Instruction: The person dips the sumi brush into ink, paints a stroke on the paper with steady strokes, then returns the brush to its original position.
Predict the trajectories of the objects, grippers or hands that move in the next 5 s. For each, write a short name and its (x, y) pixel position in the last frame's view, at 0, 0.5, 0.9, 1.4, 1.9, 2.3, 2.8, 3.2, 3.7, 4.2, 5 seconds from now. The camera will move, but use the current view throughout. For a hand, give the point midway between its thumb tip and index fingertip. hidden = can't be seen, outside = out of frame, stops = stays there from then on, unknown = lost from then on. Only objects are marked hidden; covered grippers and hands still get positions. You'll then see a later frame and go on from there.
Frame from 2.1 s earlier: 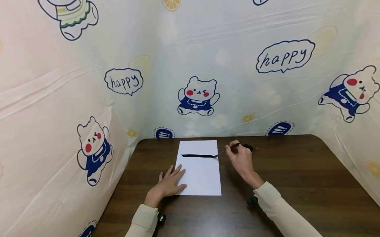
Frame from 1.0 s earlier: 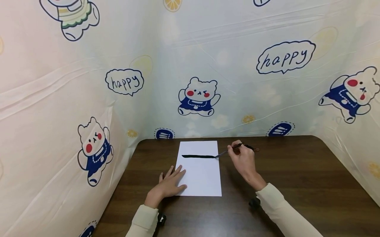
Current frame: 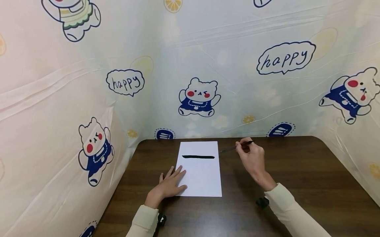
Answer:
dark sumi brush: (237, 147) (245, 144) (250, 141) (256, 139) (264, 136) (267, 136) (270, 137) (269, 139) (268, 143) (266, 148) (262, 154)
right hand: (233, 144) (241, 141) (247, 138) (254, 136) (262, 135) (264, 134) (265, 136) (263, 138) (261, 144) (258, 148) (257, 160)

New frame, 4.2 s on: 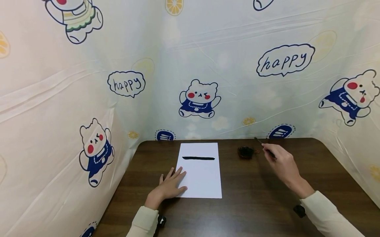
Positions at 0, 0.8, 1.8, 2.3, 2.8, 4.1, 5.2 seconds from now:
dark sumi brush: (266, 149) (262, 155) (258, 161) (258, 163) (257, 165) (257, 168) (257, 170)
right hand: (258, 150) (257, 161) (253, 168) (253, 171) (253, 173) (251, 175) (252, 178)

